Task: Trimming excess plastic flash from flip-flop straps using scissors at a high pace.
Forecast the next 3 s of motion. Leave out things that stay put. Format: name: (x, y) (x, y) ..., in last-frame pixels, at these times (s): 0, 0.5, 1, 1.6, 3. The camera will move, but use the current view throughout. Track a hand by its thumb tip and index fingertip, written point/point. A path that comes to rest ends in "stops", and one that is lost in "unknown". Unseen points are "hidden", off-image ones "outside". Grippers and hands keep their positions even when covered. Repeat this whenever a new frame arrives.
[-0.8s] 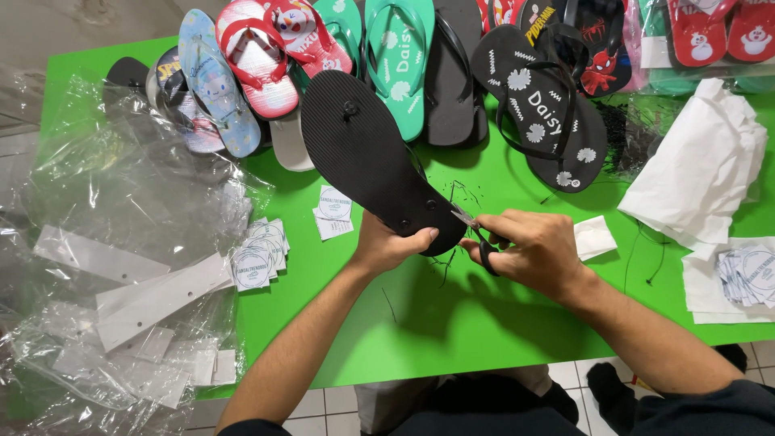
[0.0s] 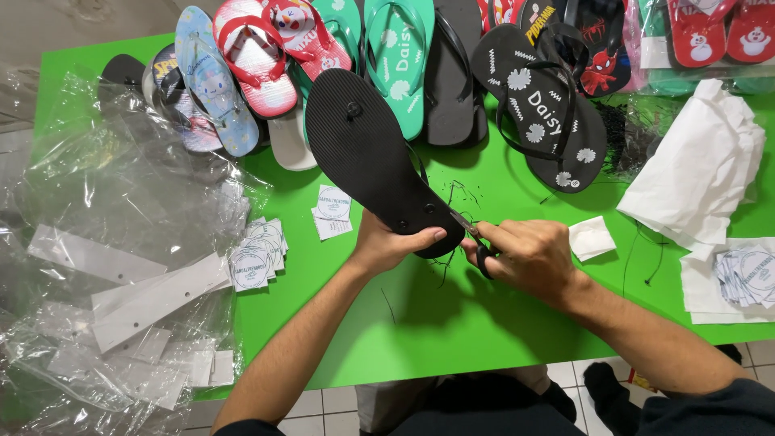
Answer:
left hand: (442, 226)/(434, 208) (448, 228)/(440, 213) (447, 228)/(438, 211) (446, 230)/(436, 214) (450, 241)/(442, 220)

